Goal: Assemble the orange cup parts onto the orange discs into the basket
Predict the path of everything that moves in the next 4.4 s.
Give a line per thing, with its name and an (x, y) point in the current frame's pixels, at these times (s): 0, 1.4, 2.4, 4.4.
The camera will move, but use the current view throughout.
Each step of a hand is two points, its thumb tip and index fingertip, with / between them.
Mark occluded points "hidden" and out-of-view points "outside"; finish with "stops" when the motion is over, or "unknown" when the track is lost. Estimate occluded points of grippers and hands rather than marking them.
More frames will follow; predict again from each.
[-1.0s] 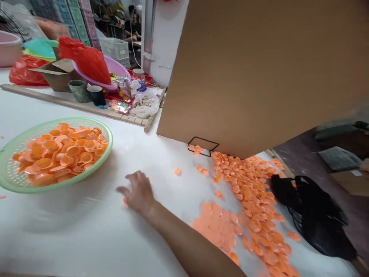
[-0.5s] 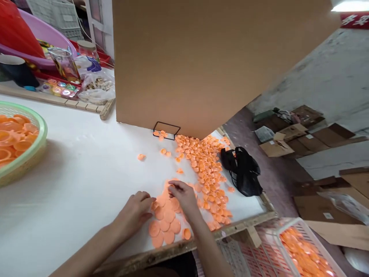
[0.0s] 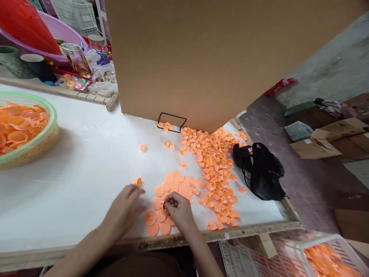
left hand: (142, 202)/(145, 192) (135, 199)/(137, 200) (137, 197)/(135, 197) (152, 186)/(156, 176)
right hand: (167, 205)/(164, 205) (144, 198)/(142, 201) (142, 198)/(140, 202) (184, 183)/(181, 176)

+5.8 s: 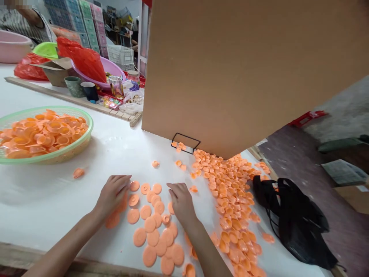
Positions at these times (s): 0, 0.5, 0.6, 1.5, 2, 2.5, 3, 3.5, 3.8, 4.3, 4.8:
orange ringed disc: (134, 185) (132, 183) (130, 180) stops
orange ringed disc: hidden hidden hidden (123, 205) (115, 205) stops
left hand: (130, 187)/(134, 179) (128, 184)/(131, 187) (124, 186)/(130, 187) (117, 203)/(121, 203) (108, 220)/(110, 215) (111, 230)/(111, 232) (153, 209)/(156, 210) (156, 214)/(167, 215) (152, 217)/(157, 215) (154, 220)/(154, 226) (164, 232)/(168, 233)
right hand: (169, 192)/(163, 186) (163, 191)/(157, 188) (158, 197)/(151, 192) (148, 211)/(144, 210) (136, 219)/(135, 220) (170, 212)/(164, 209) (182, 213)/(177, 210) (195, 209)/(195, 206) (202, 202)/(200, 199) (197, 237)/(194, 231) (190, 240)/(188, 232)

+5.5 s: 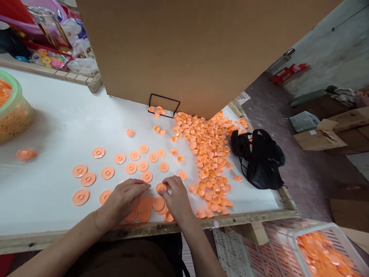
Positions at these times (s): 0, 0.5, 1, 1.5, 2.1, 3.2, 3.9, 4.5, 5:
small orange cup: hidden hidden hidden hidden hidden hidden (187, 176) (180, 159) (163, 151)
left hand: (140, 189)/(149, 186) (130, 205)/(135, 201) (111, 217)/(114, 222) (78, 216)/(83, 212) (114, 187)/(116, 193) (115, 220)/(119, 220) (145, 205)/(152, 198) (153, 156)/(159, 153) (156, 151)/(160, 154)
right hand: (163, 187)/(161, 183) (160, 210)/(157, 206) (152, 210)/(151, 203) (149, 211)/(143, 209) (149, 206)/(146, 209) (146, 211)/(140, 212) (188, 176)/(184, 175) (179, 156)/(178, 158) (166, 150)/(164, 152)

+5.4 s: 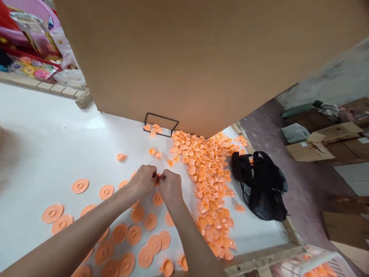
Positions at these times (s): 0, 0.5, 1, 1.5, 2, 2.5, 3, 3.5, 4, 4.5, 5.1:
small orange disc: (157, 179) (126, 154) hidden hidden hidden hidden hidden hidden hidden hidden hidden
small orange disc: (133, 185) (133, 185) (133, 185) (139, 178) (136, 177) (136, 177) (139, 173) outside hidden hidden hidden
small orange disc: (144, 194) (144, 194) (144, 194) (144, 194) (144, 194) (144, 194) (144, 194) (144, 194) (138, 190) (143, 185) (143, 186)
small orange cup: (159, 179) (127, 155) hidden hidden hidden hidden hidden hidden hidden hidden hidden
small orange cup: hidden (167, 174) (181, 180) (157, 188) (142, 174) (140, 174) (142, 173) outside hidden hidden hidden
small orange cup: hidden hidden hidden (159, 154) (159, 154) (159, 154) (159, 154) (155, 154) (156, 178) (150, 185) (149, 183)
left hand: (154, 177)/(154, 180) (118, 157)/(120, 158) outside (137, 189)/(143, 182) (139, 177)/(138, 180) (137, 177)/(139, 179) (137, 172)/(136, 175) outside (132, 191)/(138, 188) (145, 184)/(146, 185) (144, 185)/(145, 186)
right hand: (164, 177)/(159, 181) (174, 179)/(169, 176) (175, 178)/(183, 179) (152, 192)/(155, 185) (139, 176)/(139, 173) (144, 174)/(144, 174) (144, 173)/(140, 174) (160, 157)/(156, 151) (150, 174)/(155, 176) (148, 180)/(151, 183) (151, 184)/(152, 183)

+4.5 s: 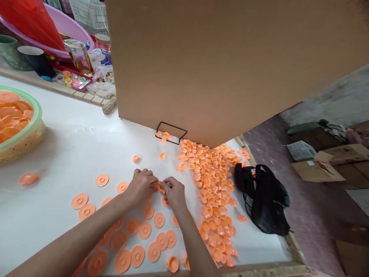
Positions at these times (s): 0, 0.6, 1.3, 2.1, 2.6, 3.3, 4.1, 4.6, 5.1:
small orange disc: (141, 190) (141, 190) (141, 190) (141, 190) (141, 190) (141, 190) (141, 190) (124, 173) (126, 171)
small orange disc: (123, 188) (123, 188) (123, 188) (123, 188) (145, 180) (145, 178) hidden hidden hidden
small orange cup: (163, 155) (163, 155) (163, 155) (157, 181) (151, 180) (148, 178) hidden hidden hidden
small orange cup: hidden hidden hidden hidden hidden hidden (146, 172) (138, 174) (135, 173)
left hand: (156, 186)/(157, 186) (156, 185)/(156, 187) (155, 184)/(156, 186) (121, 181)/(127, 175) (142, 181)/(145, 182) (145, 179)/(145, 181) (114, 184)/(121, 177) (128, 175)/(129, 178) (130, 173)/(130, 175)
right hand: (160, 181)/(163, 185) (162, 185)/(163, 185) (161, 182)/(160, 185) (156, 177)/(156, 176) (153, 178)/(154, 180) (151, 177)/(151, 181) (147, 169)/(146, 167) (140, 171)/(141, 173) (138, 173)/(136, 176)

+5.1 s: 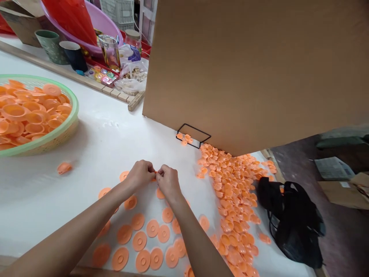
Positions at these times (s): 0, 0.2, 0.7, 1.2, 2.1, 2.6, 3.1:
small orange disc: (155, 175) (156, 175) outside hidden hidden hidden hidden
small orange disc: (160, 193) (160, 193) (160, 193) (156, 186) (149, 175) (121, 147) hidden
small orange cup: (156, 174) (154, 173) outside hidden hidden hidden hidden
small orange cup: hidden hidden (200, 179) (157, 175) (151, 173) (125, 147) hidden
left hand: (151, 173)/(151, 176) (152, 175)/(153, 177) (34, 93)/(25, 82) unknown
right hand: (159, 174)/(157, 177) (159, 173)/(156, 175) (202, 177)/(199, 176) (161, 174)/(159, 176) (155, 174)/(153, 177) (167, 169)/(165, 170) (206, 173)/(206, 169)

